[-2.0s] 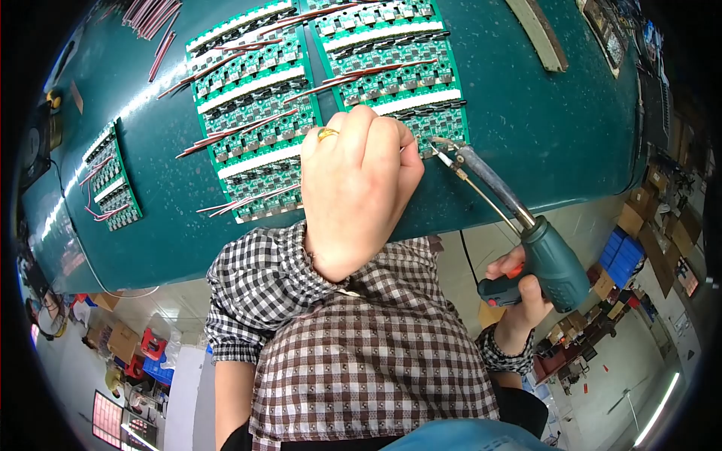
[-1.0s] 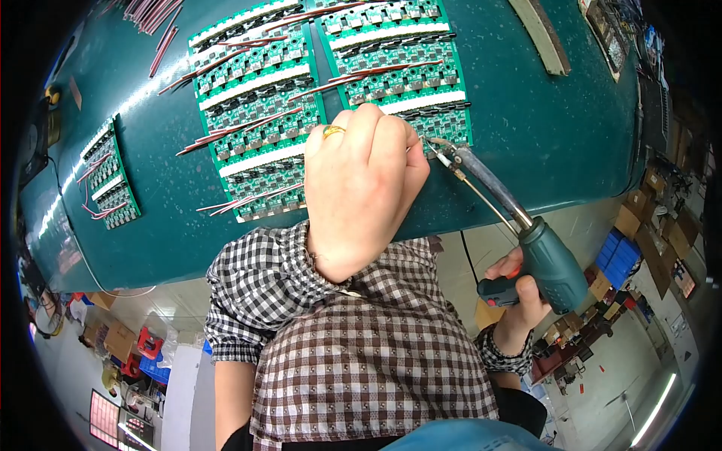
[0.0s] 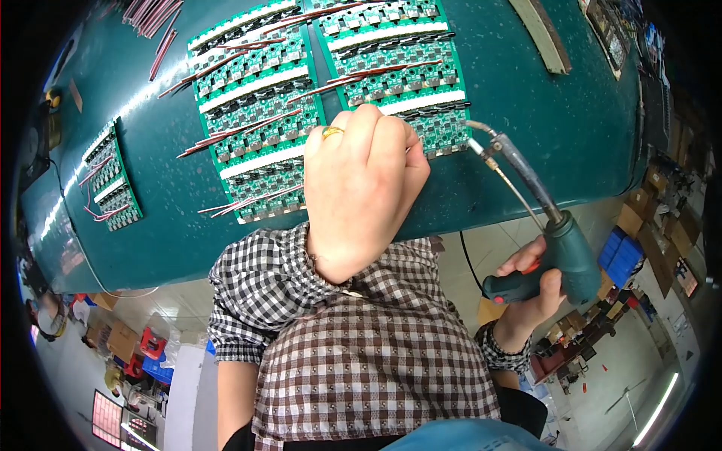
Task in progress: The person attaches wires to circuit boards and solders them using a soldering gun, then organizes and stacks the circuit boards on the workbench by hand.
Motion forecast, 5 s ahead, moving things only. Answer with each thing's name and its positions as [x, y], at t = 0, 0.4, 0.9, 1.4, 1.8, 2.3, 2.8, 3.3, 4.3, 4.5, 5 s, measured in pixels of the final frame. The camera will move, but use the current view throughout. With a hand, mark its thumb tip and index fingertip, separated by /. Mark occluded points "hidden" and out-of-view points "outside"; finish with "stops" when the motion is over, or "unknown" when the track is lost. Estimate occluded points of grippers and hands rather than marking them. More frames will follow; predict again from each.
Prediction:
teal soldering gun: [567, 253] [592, 182] [605, 149] [606, 148] [606, 152] [609, 172] [608, 175] [613, 172] [613, 169] [613, 169] [611, 162]
large green circuit board panel: [393, 68] [393, 68] [393, 68] [379, 69] outside hidden hidden hidden outside outside [439, 92]
left hand: [402, 146]/[400, 145] [394, 147]/[396, 145] [358, 160]/[365, 103] [348, 21]/outside unknown
right hand: [558, 270]/[539, 234] [604, 192]/[568, 171] [621, 166]/[584, 133] [618, 163]/[585, 133] [616, 167]/[587, 138] [617, 183]/[595, 158] [617, 186]/[596, 160] [619, 187]/[596, 163] [620, 188]/[596, 161] [621, 189]/[597, 163] [620, 187]/[591, 152]

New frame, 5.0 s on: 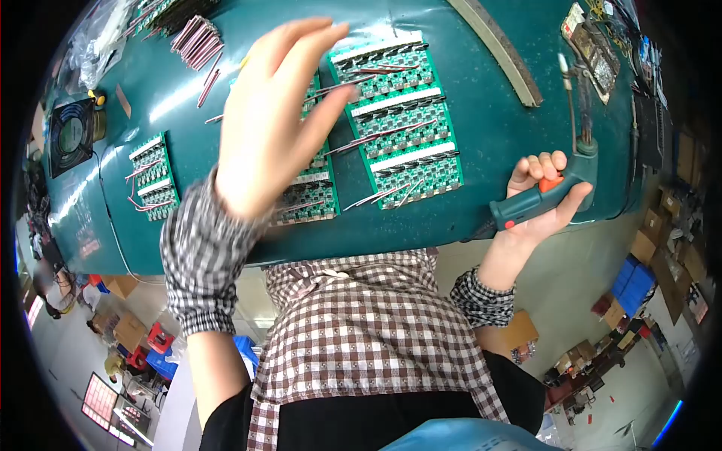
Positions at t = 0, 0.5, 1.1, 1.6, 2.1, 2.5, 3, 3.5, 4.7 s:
teal soldering gun: [581, 171] [540, 140] [526, 131] [528, 192] [515, 195] [540, 183] [542, 184] [550, 197] [558, 209]
large green circuit board panel: [398, 122] [398, 122] [394, 111] [389, 106] stops
large green circuit board panel: [307, 163] [291, 135] [292, 126] stops
left hand: [346, 93]/[349, 33] [363, 205]/[350, 111] [352, 204]/[354, 117] [330, 120]/[343, 95] [281, 108]/[294, 92] [210, 84]/[203, 82] [218, 57]/[214, 59] [205, 48]/[201, 44] [400, 167]/[398, 164]
right hand: [593, 194]/[560, 164] [556, 159]/[506, 127] [535, 147]/[491, 117] [539, 220]/[481, 189] [521, 220]/[470, 189] [545, 203]/[500, 174] [545, 202]/[504, 177] [552, 211]/[518, 188] [561, 228]/[522, 192]

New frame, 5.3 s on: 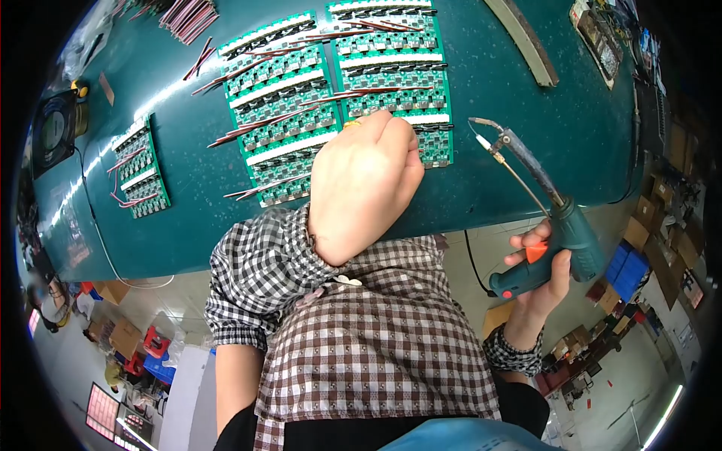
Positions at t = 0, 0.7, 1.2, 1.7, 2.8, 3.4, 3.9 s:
teal soldering gun: [573, 237] [561, 245] [573, 231] [588, 222] [614, 194] [620, 178] [619, 183]
small green circuit board panel: [140, 169] [140, 169] [140, 169] [140, 169] [140, 169] [92, 215] [90, 215]
left hand: [402, 150]/[402, 147] [403, 148]/[400, 142] [404, 145]/[396, 144] [403, 150]/[393, 145] [153, 176]/[89, 179] [66, 290]/[79, 202] [65, 289]/[77, 205]
right hand: [570, 250]/[542, 221] [546, 262]/[533, 226] [571, 247]/[548, 222] [589, 235]/[563, 210] [614, 201]/[583, 181] [620, 184]/[586, 156] [619, 188]/[583, 162]

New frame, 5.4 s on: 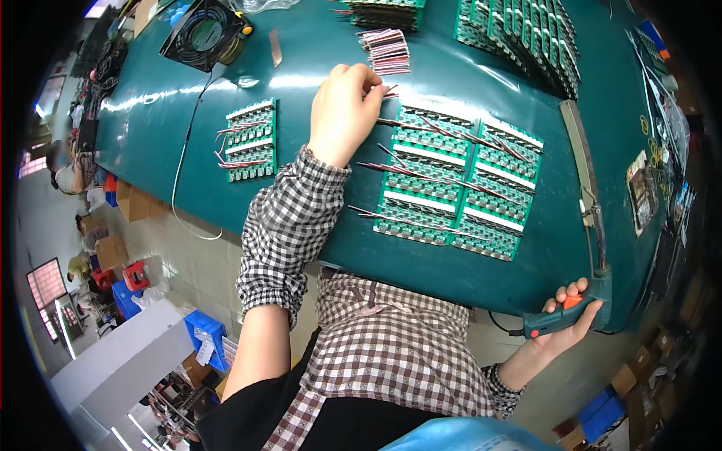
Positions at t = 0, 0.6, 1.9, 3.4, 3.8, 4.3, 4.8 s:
teal soldering gun: [598, 295] [590, 301] [585, 314] [558, 334] [553, 334] stops
short thin wire: hidden hidden [410, 114] hidden hidden [484, 237] hidden
left hand: [381, 89]/[374, 85] [423, 178]/[424, 171] [407, 115]/[404, 113] [485, 233]/[486, 231] stops
right hand: [600, 303]/[582, 284] [592, 312]/[575, 290] [587, 324]/[570, 303] [547, 343]/[541, 320] [540, 342]/[537, 320] [544, 342]/[540, 320] [536, 342]/[536, 319]

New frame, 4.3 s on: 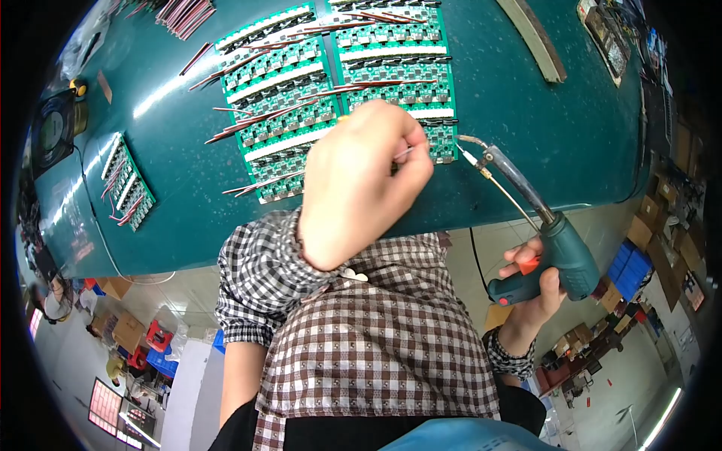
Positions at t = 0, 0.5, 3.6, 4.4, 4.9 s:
teal soldering gun: [566, 253] [559, 255] [548, 253] stops
right hand: [551, 271]/[538, 233] [540, 274]/[532, 234] [522, 271]/[515, 247] stops

